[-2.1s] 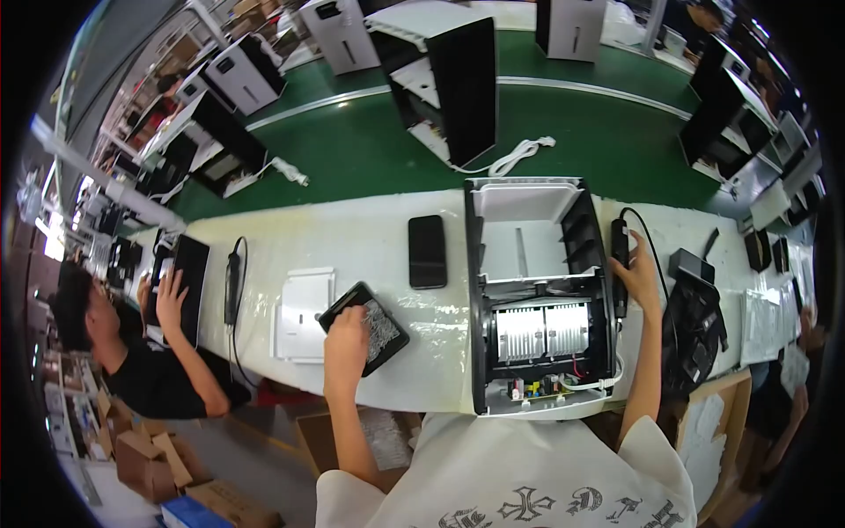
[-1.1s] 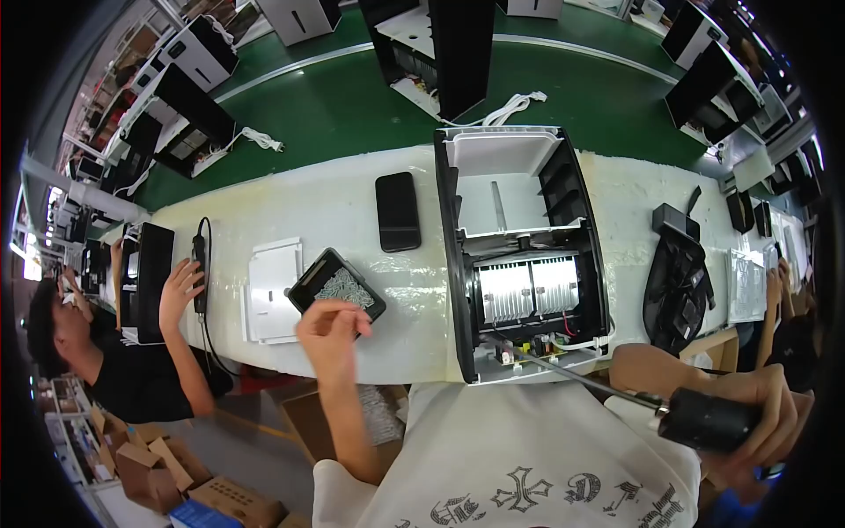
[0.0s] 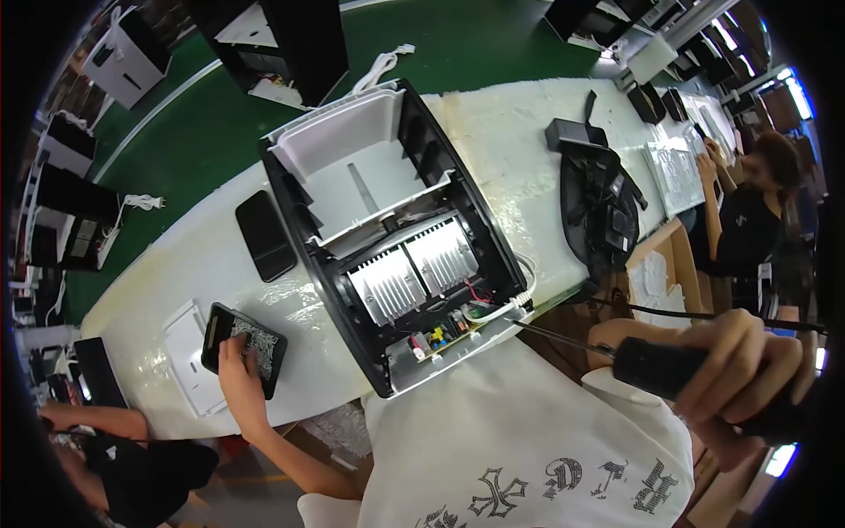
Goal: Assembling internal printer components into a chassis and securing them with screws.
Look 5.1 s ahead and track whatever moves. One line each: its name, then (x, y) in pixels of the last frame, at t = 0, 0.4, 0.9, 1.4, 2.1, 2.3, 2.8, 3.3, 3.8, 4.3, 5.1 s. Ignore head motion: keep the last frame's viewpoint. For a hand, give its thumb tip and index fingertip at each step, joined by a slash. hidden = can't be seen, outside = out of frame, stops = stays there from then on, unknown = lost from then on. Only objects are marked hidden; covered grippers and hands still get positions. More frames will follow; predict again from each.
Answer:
black electric screwdriver: (693, 379) (651, 353) (638, 346) (636, 340) (694, 408) (699, 392) (554, 445) (511, 447) (439, 476) (409, 457) (685, 363)
small silver screw: hidden hidden hidden hidden (391, 378) (399, 384) (365, 375) hidden hidden hidden hidden
left hand: (244, 345)/(242, 337) (246, 349)/(243, 343) (225, 342)/(224, 336) (291, 355)/(296, 356) (365, 385)/(389, 373) (365, 392)/(387, 379) (349, 332)/(366, 312) (352, 327)/(372, 313) (252, 336)/(247, 332) (248, 330)/(243, 332) (349, 346)/(365, 340)
right hand: (726, 470)/(774, 398) (609, 419)/(680, 346) (588, 390)/(652, 335) (590, 387)/(630, 327) (735, 458)/(747, 428) (738, 441)/(746, 421) (541, 517)/(616, 447) (475, 514)/(526, 466) (432, 518)/(421, 482) (423, 508)/(400, 463) (734, 428)/(763, 378)

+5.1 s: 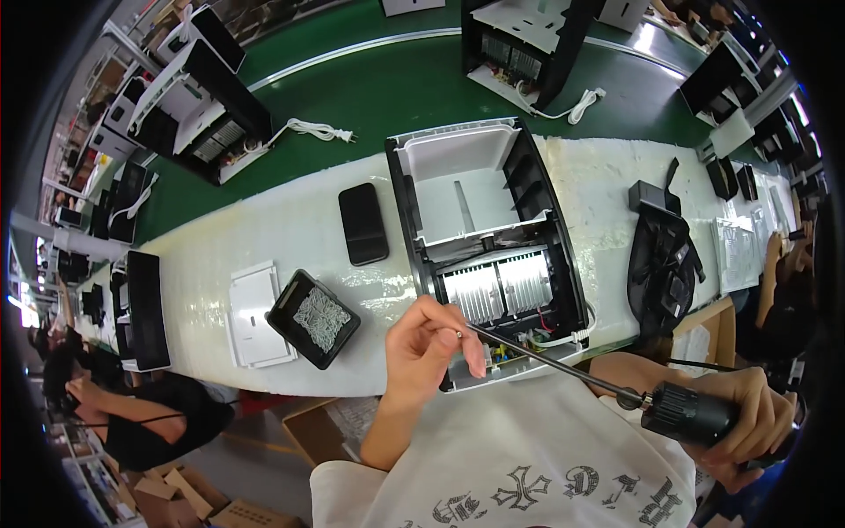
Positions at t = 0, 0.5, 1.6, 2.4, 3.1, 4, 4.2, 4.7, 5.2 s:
black and white appliance chassis: (486, 253) (486, 253) (486, 253) (486, 253) (486, 253) (475, 248) (466, 245) (501, 260) (508, 269)
black electric screwdriver: (706, 417) (709, 409) (745, 156) (646, 156) (641, 158) (747, 189) (772, 272) (645, 296) (692, 324)
small silver screw: (458, 334) (469, 332) (579, 178) hidden hidden hidden hidden hidden hidden
left hand: (446, 330)/(457, 331) (460, 331)/(458, 326) (484, 289)/(488, 272) (482, 290)/(488, 276) unknown
right hand: (734, 483)/(767, 442) (743, 471)/(770, 430) (778, 178)/(756, 121) (606, 165)/(626, 142) (615, 180)/(617, 152) (711, 190)/(708, 156) (759, 315)/(763, 260) (639, 325)/(626, 295) (729, 352)/(729, 320)

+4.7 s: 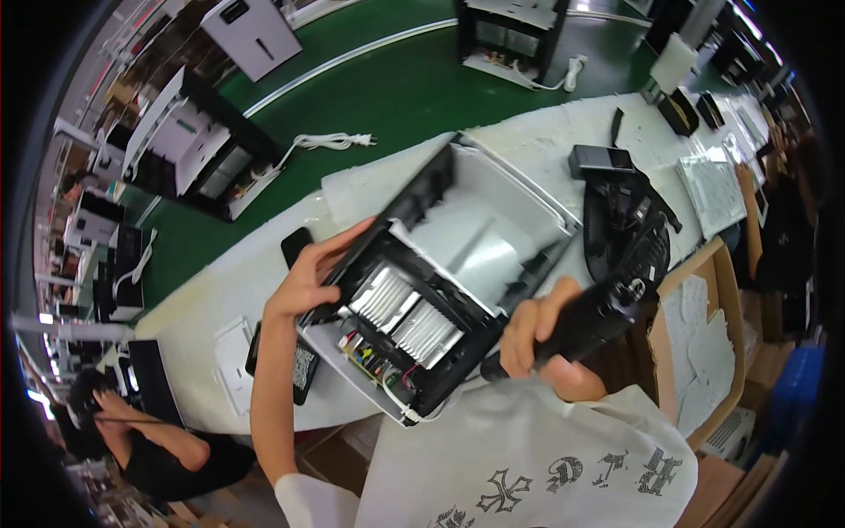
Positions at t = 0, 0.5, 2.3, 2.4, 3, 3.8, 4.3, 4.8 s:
black electric screwdriver: (568, 330) (637, 365) (668, 391) (669, 394) (489, 129) (376, 142) (382, 140) (411, 119)
small silver screw: hidden hidden (341, 318) (341, 317) (334, 242) hidden hidden hidden
left hand: (346, 302)/(361, 227) (258, 337)/(260, 332) (334, 317)/(350, 317) (333, 317)/(350, 316) (426, 367)/(422, 360) (409, 356)/(412, 366) (357, 390)/(371, 384) (371, 374)/(347, 352)
right hand: (550, 371)/(544, 327) (682, 413)/(692, 364) (719, 486)/(777, 423) (720, 487)/(779, 424) (654, 42)/outside (351, 182)/(384, 127) (363, 185)/(387, 136) (376, 152)/(399, 116)

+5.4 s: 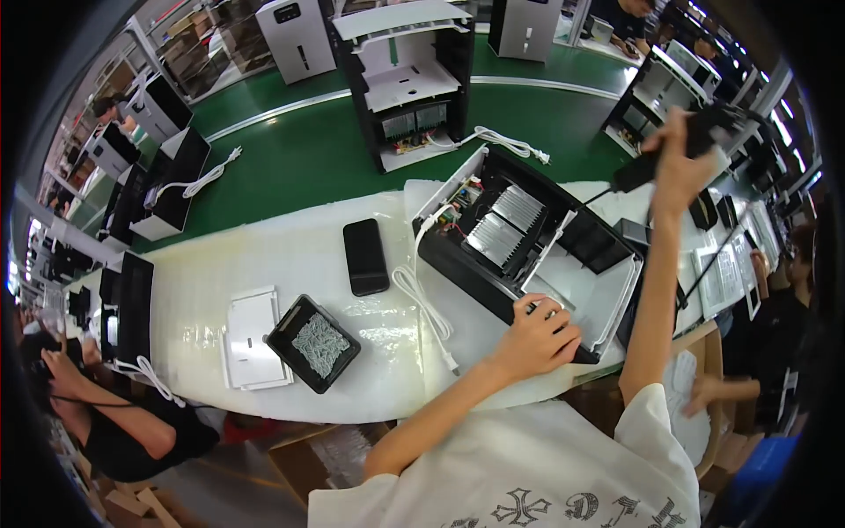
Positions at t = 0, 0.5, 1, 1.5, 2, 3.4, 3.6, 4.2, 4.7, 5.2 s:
black and white appliance chassis: (531, 253) (498, 245) stops
black electric screwdriver: (667, 153) (691, 342) (673, 338) (668, 348) (665, 355) (702, 415) (664, 404) (604, 369) (578, 385) (617, 368)
small silver screw: hidden hidden hidden hidden hidden (526, 364) (512, 338) hidden hidden hidden
left hand: (569, 341)/(571, 335) (337, 326)/(339, 316) (327, 338)/(322, 332) (321, 329)/(318, 320) (316, 325)/(314, 324) (517, 388)/(517, 335) (515, 372)/(509, 343) (512, 372)/(508, 348) (517, 369)/(507, 347) (503, 369)/(493, 349)
right hand: (677, 112)/(676, 123) (739, 373)/(750, 335) (727, 392)/(735, 347) (729, 402)/(734, 359) (717, 416)/(735, 364) (746, 466)/(753, 438) (695, 473)/(718, 433) (579, 430)/(603, 374) (551, 442)/(559, 392) (648, 427)/(662, 378)

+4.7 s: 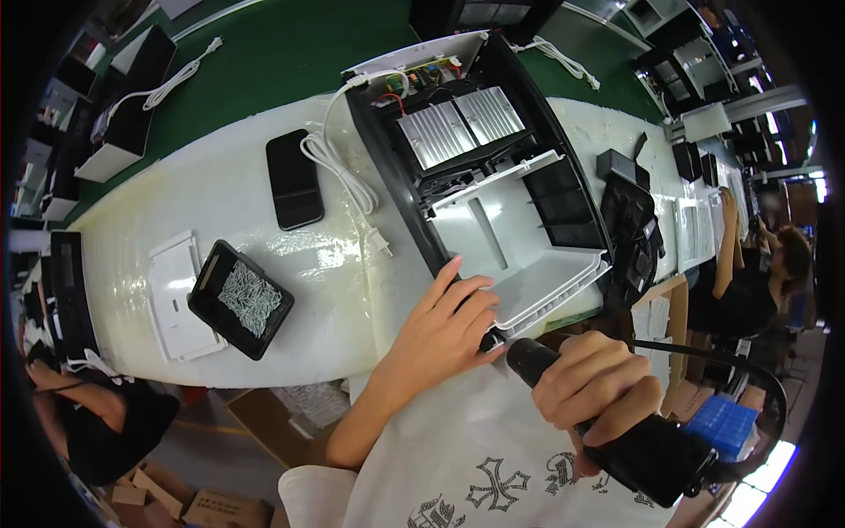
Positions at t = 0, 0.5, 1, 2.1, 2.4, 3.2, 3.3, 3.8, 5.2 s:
black and white appliance chassis: (478, 182) (478, 182) (478, 182) (478, 182) (478, 182) (478, 182) (478, 182) (478, 182) (484, 165)
black electric screwdriver: (610, 417) (648, 391) (706, 341) (699, 341) (753, 351) (725, 364) (721, 363) (717, 362) (725, 388)
small silver screw: hidden hidden hidden (465, 305) (611, 285) hidden hidden hidden hidden
left hand: (495, 345)/(485, 321) (483, 353)/(473, 330) (262, 295)/(255, 291) (459, 312)/(451, 293) (492, 327)/(495, 289) (475, 314)/(467, 315) (474, 315)/(467, 315) (464, 325)/(464, 319) (484, 317)/(475, 294)
right hand: (570, 480)/(591, 430) (669, 458)/(696, 412) (748, 400)/(758, 366) (751, 385)/(762, 347) unknown

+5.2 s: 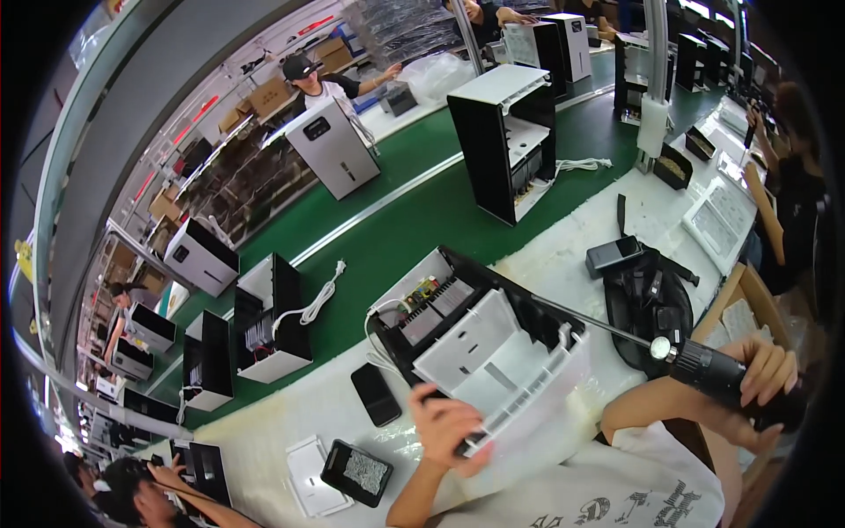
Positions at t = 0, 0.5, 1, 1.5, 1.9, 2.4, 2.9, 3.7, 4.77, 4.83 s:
black and white appliance chassis: (473, 346) (404, 199) (417, 185) stops
black electric screwdriver: (726, 379) (698, 315) (693, 305) (604, 263) (488, 325) (480, 332) (477, 334) (470, 340) (456, 347) (456, 349)
left hand: (486, 437)/(472, 426) (318, 197)/(339, 181) (390, 271)/(388, 268) (452, 352)/(446, 330) (469, 363)/(465, 340) (467, 368)/(461, 343) (464, 369)/(457, 345) (458, 373)/(451, 350) (442, 380)/(440, 358) (438, 382)/(437, 360)
right hand: (766, 434)/(782, 389) (755, 348)/(753, 314) (752, 331)/(744, 292) (613, 277)/(583, 247) (462, 305)/(463, 309) (456, 319)/(462, 319) (453, 318)/(457, 321) (446, 325)/(452, 326) (435, 334)/(441, 333) (432, 336)/(438, 334)

